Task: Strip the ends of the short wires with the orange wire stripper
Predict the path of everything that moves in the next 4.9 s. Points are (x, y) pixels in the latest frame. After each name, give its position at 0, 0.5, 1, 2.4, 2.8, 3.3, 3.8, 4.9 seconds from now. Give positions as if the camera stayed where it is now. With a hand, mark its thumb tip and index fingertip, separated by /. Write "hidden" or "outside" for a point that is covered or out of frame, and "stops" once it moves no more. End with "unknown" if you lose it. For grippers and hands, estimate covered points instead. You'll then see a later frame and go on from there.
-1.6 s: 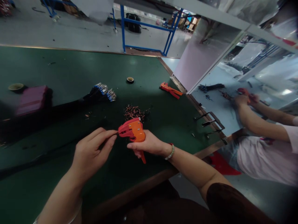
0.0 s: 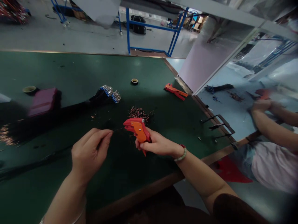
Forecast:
short black wire: (116, 131) (109, 128) (112, 127) (119, 135) (118, 132) (118, 132) stops
left hand: (110, 135)/(113, 134) (104, 134)/(106, 130) (108, 134)/(111, 129) (115, 139)/(120, 136) (116, 137)/(119, 130) (114, 138)/(118, 132) (115, 137)/(119, 133) (115, 138)/(120, 133)
right hand: (139, 147)/(136, 139) (139, 150)/(134, 142) (142, 150)/(131, 144) (134, 149)/(141, 156) (131, 148)/(139, 153) (130, 155)/(139, 151) (130, 152)/(138, 149) (134, 155)/(135, 149)

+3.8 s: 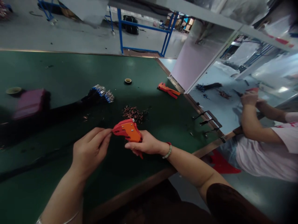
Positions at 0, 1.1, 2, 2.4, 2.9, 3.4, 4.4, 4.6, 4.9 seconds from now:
orange wire stripper: (131, 131) (132, 130) (133, 131) (136, 130) (136, 131) (136, 133) (135, 128) (136, 131) (124, 146)
short black wire: (113, 131) (114, 130) (115, 133) (118, 135) (118, 136) (117, 137) (115, 132) (112, 131) (99, 127)
left hand: (109, 135)/(113, 131) (108, 136)/(114, 131) (111, 136)/(116, 133) (114, 138)/(119, 135) (116, 139)/(120, 138) (115, 140)/(120, 139) (112, 135)/(115, 133) (110, 133)/(112, 132) (96, 130)/(98, 128)
right hand: (124, 149)/(133, 146) (128, 151)/(129, 146) (130, 147)/(130, 148) (131, 144)/(134, 146) (132, 145)/(135, 147) (130, 151)/(137, 150) (127, 146)/(131, 139) (136, 141)/(134, 135) (139, 151)/(128, 144)

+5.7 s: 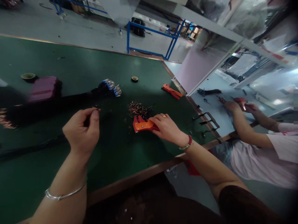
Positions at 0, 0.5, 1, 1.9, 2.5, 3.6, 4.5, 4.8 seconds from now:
orange wire stripper: (142, 125) (140, 111) (146, 106) (146, 120) (144, 112) (141, 123) stops
short black wire: (97, 110) (105, 111) (111, 114) (112, 114) (122, 115) (127, 122) stops
left hand: (97, 112)/(98, 109) (103, 114)/(106, 113) (109, 118)/(111, 117) (109, 118)/(114, 114) (120, 121)/(123, 117) (126, 123)/(127, 126) (126, 123)/(127, 128) (126, 124)/(126, 130)
right hand: (150, 129)/(148, 121) (148, 109)/(144, 106) (152, 112)/(149, 103) (139, 129)/(143, 132) (144, 121)/(138, 126) (146, 130)/(138, 140) (147, 130)/(139, 142) (145, 133)/(139, 143)

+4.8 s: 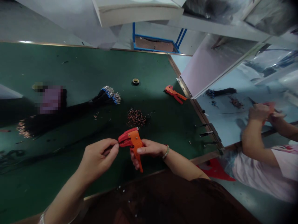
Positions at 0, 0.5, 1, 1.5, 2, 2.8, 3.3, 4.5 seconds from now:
orange wire stripper: (135, 140) (135, 140) (133, 139) (135, 135) (139, 132) (135, 135) (135, 140) (131, 143)
short black wire: (119, 143) (118, 143) (117, 142) (118, 138) (112, 140) (116, 146) (114, 132) (104, 130)
left hand: (118, 145)/(120, 148) (119, 145)/(120, 147) (118, 143)/(118, 144) (117, 142)/(118, 137) (109, 143)/(111, 143) (114, 147)/(116, 147) (111, 134)/(113, 134) (102, 132)/(103, 132)
right hand: (137, 152)/(133, 157) (131, 154)/(135, 159) (128, 159)/(132, 156) (129, 149)/(134, 149) (132, 150)/(132, 144) (133, 145)/(131, 142) (132, 150)/(131, 144) (131, 150)/(124, 150)

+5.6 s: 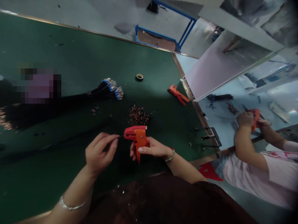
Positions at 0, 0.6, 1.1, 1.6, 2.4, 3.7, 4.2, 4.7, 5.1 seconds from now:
orange wire stripper: (139, 136) (138, 138) (138, 138) (137, 139) (138, 135) (144, 129) (147, 125) (148, 126) (162, 117)
short black wire: (120, 136) (122, 138) (122, 138) (121, 140) (119, 138) (120, 134) (130, 140) (130, 140) (121, 132)
left hand: (115, 139)/(119, 137) (119, 140)/(122, 139) (119, 140)/(122, 140) (120, 142)/(123, 143) (117, 139)/(118, 139) (115, 135)/(117, 135) (127, 142)/(130, 142) (123, 140)/(125, 140) (117, 135)/(118, 135)
right hand: (138, 151)/(132, 149) (136, 153)/(131, 151) (136, 153)/(131, 152) (135, 151)/(135, 156) (133, 149)/(135, 149) (137, 146)/(136, 139) (134, 141)/(136, 135) (137, 138)/(139, 134) (150, 125)/(152, 121)

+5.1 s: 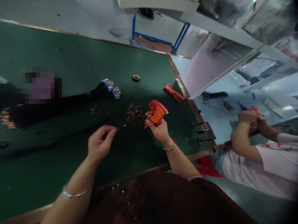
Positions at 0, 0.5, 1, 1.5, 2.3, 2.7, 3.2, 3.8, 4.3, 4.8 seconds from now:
orange wire stripper: (157, 113) (140, 124) (138, 124) (138, 126) (141, 126) (143, 126) (142, 127) (138, 129) stops
short black wire: (120, 128) (118, 126) (115, 126) (131, 131) (135, 133) (137, 134) (115, 123) (118, 125) (124, 129) (125, 132)
left hand: (115, 130)/(116, 131) (115, 130)/(116, 130) (111, 129)/(112, 129) (128, 133)/(129, 132) (133, 134)/(135, 135) (135, 135)/(136, 134) (111, 127)/(115, 123) (115, 129)/(117, 127) (120, 132)/(123, 131) (122, 134)/(124, 135)
right hand: (146, 120)/(148, 118) (136, 136)/(133, 132) (135, 134)/(130, 131) (132, 143)/(130, 136) (131, 139)/(136, 142) (134, 135)/(138, 142) (138, 136)/(136, 133) (136, 141)/(130, 142) (138, 141)/(133, 141) (138, 142)/(134, 143)

